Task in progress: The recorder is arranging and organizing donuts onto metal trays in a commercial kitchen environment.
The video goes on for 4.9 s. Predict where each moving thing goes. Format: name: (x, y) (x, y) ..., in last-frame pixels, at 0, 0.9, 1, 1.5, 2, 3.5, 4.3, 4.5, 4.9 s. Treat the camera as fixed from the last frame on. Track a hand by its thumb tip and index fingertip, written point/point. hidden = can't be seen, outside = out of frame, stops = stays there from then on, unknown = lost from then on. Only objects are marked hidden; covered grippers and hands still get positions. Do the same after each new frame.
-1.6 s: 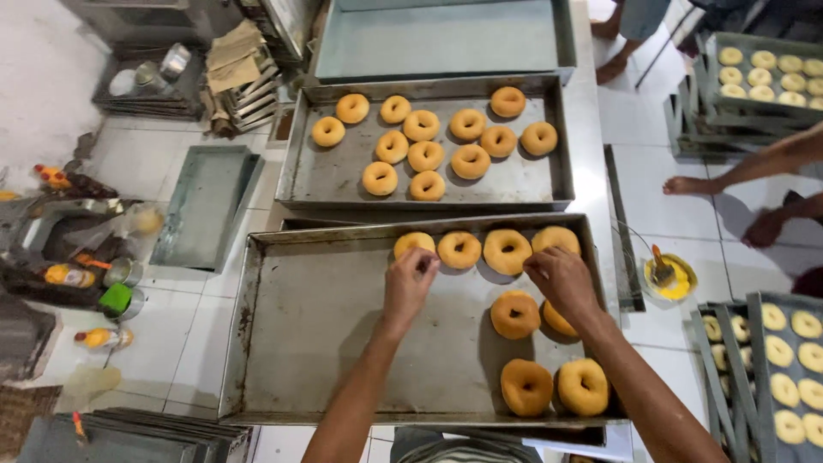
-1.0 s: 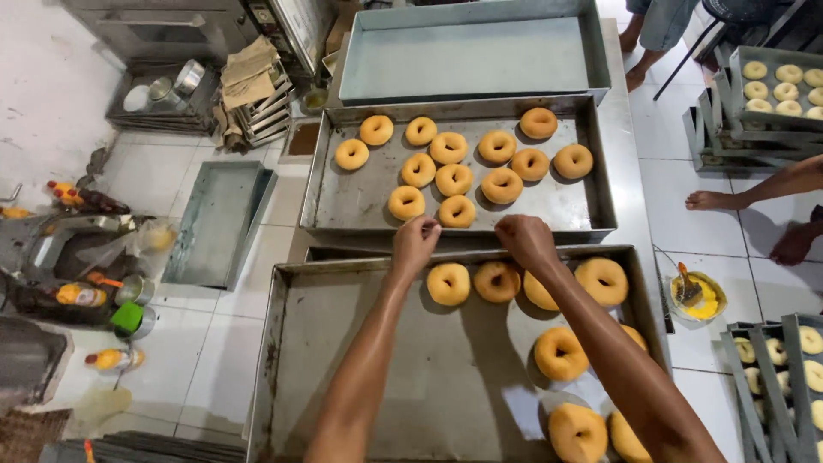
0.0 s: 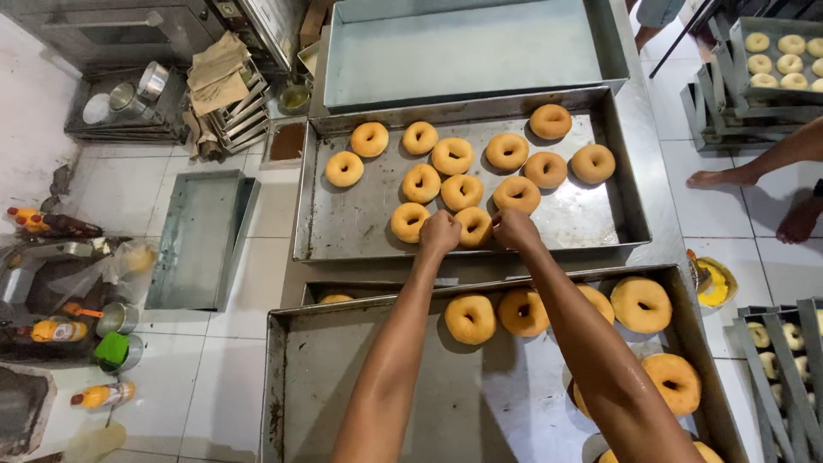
golden ring donut: (472, 228) (497, 305) (501, 329) (521, 377) (528, 382) (538, 374) stops
left hand: (456, 221)/(450, 223) (477, 318)/(471, 306) (482, 345)/(473, 334) (508, 400)/(496, 387) (520, 408)/(494, 386) (488, 381)/(475, 357) (396, 220)/(387, 217) (396, 218)/(386, 207) (398, 212)/(394, 205)
right hand: (496, 229)/(490, 226) (526, 303)/(528, 283) (532, 325)/(534, 307) (549, 374)/(549, 365) (616, 422)/(632, 410) (604, 422)/(612, 423) (446, 244)/(454, 244) (446, 223)/(452, 226) (435, 216)/(443, 216)

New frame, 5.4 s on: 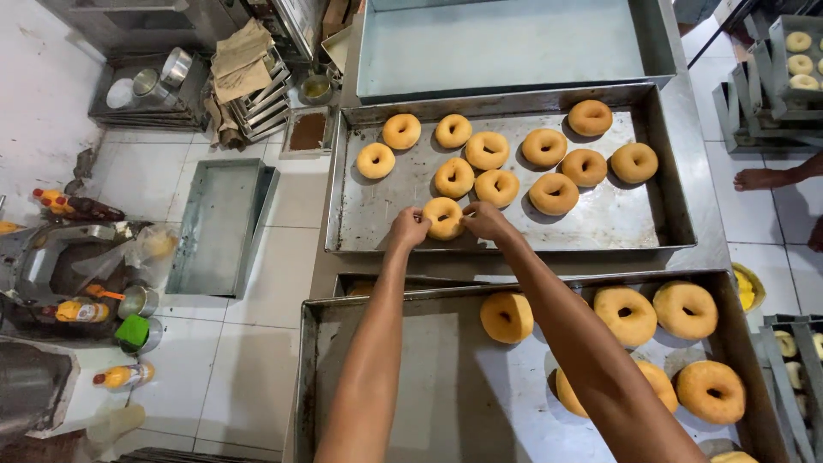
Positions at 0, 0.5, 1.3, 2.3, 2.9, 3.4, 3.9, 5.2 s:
golden ring donut: (442, 219) (449, 213) (493, 381) (511, 409) (514, 404) stops
left hand: (429, 220)/(422, 212) (437, 213)/(426, 205) (474, 385)/(465, 374) (519, 434)/(477, 386) (530, 440)/(493, 377) (530, 444)/(496, 376) (531, 443)/(501, 375) (487, 352)/(451, 323)
right hand: (461, 221)/(463, 216) (472, 219)/(474, 214) (527, 373)/(519, 366) (579, 417)/(584, 397) (585, 454)/(595, 391) (585, 444)/(595, 384) (634, 462)/(661, 396) (656, 420)/(658, 390)

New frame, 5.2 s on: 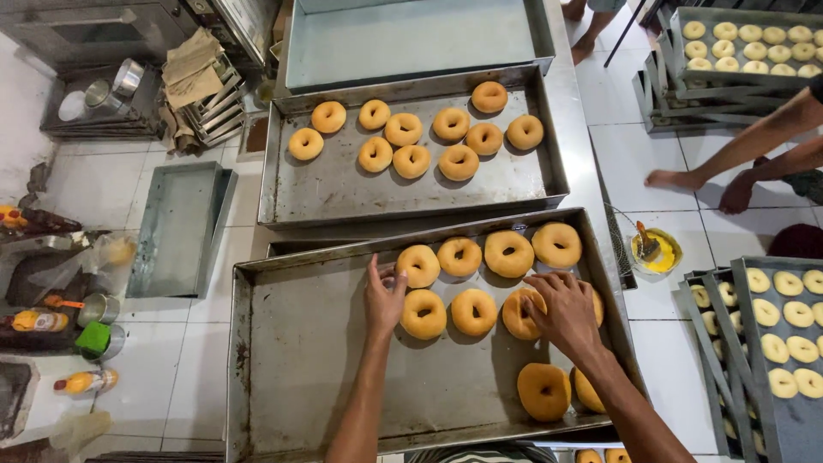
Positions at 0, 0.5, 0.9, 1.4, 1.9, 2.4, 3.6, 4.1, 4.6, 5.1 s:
left hand: (404, 273)/(376, 254) (408, 270)/(373, 246) (405, 272)/(374, 254) (405, 272)/(377, 254) (404, 296)/(382, 279) (405, 301)/(388, 292) (429, 202)/(428, 215) (448, 163)/(442, 161) (449, 164)/(441, 155) (443, 173)/(438, 176)
right hand: (525, 303)/(526, 279) (514, 294)/(516, 273) (467, 272)/(461, 260) (498, 270)/(503, 250) (479, 302)/(479, 285) (456, 273)/(458, 262) (496, 194)/(500, 194) (486, 165)/(487, 157) (480, 163)/(479, 162) (493, 159)/(489, 158)

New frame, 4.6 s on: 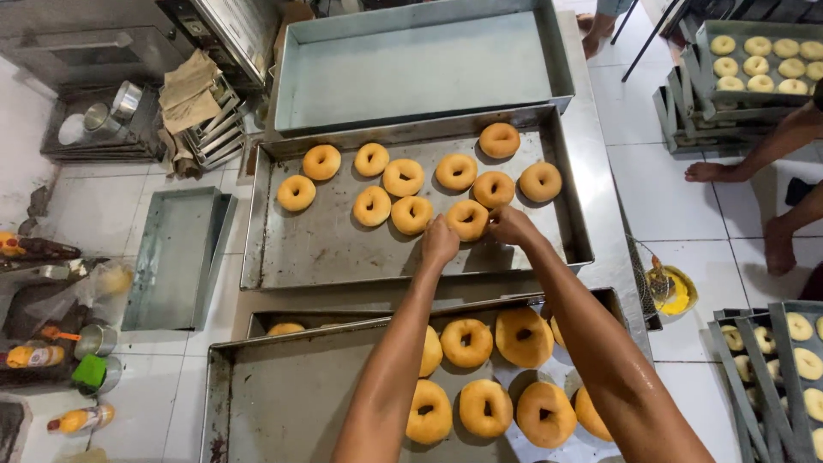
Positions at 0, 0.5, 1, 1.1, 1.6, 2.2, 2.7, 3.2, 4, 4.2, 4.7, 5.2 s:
golden ring donut: (467, 220) (470, 239) (469, 236) (469, 233) (469, 252) (473, 427) outside outside outside outside outside outside
left hand: (450, 226)/(442, 215) (444, 238)/(438, 240) (445, 235)/(443, 236) (444, 231)/(441, 232) (441, 238)/(438, 241) (435, 391)/(436, 391) outside outside outside outside outside (394, 446)/(376, 423)
right hand: (486, 228)/(484, 225) (500, 225)/(496, 221) (495, 228)/(486, 222) (493, 224)/(487, 220) (500, 237)/(494, 236) (513, 402)/(500, 389) outside outside outside outside outside (503, 439)/(498, 426)

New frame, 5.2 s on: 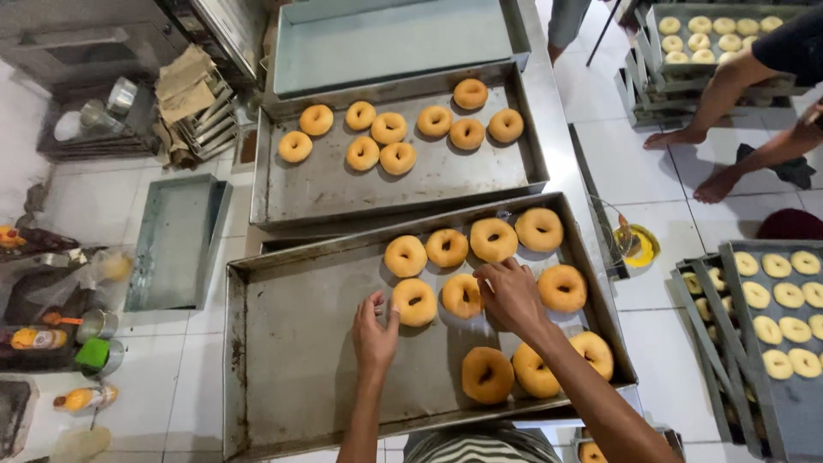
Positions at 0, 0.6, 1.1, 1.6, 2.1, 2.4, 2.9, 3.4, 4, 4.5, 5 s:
golden ring donut: (505, 125) (505, 125) (505, 125) (505, 125) (505, 125) (505, 125) (506, 129) (495, 163) (482, 180) stops
left hand: (396, 306)/(381, 293) (400, 294)/(383, 282) (398, 293)/(381, 279) (383, 291)/(379, 300) (384, 284)/(377, 279) (379, 285)/(372, 282) (369, 295)/(361, 289) (392, 253)/(386, 244) (454, 166)/(451, 161) (461, 190)/(457, 192) (460, 187)/(459, 195)
right hand: (482, 284)/(477, 277) (474, 282)/(464, 263) (472, 275)/(468, 262) (489, 245)/(497, 244) (503, 220)/(513, 221) (508, 174)/(518, 177) (506, 145)/(513, 137) (494, 168)/(502, 166) (503, 166)/(494, 162) (502, 182)/(496, 181) (501, 180)/(494, 175)

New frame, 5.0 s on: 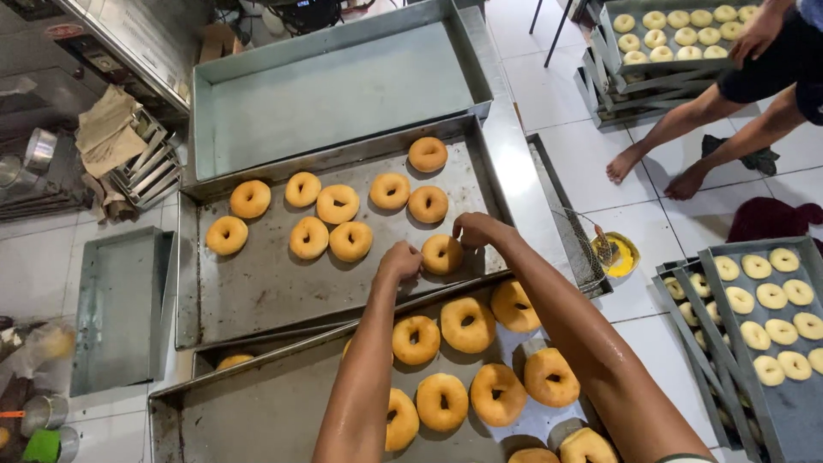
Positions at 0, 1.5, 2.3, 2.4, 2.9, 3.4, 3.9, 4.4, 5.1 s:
golden ring donut: (441, 255) (420, 213) (385, 453) outside outside outside outside outside outside
left hand: (421, 257)/(420, 265) (404, 218)/(399, 220) (363, 456)/(358, 444) outside/(360, 462) outside outside outside outside outside
right hand: (465, 244)/(456, 237) (443, 210)/(438, 201) (417, 452)/(404, 425) outside/(407, 439) outside outside outside outside outside

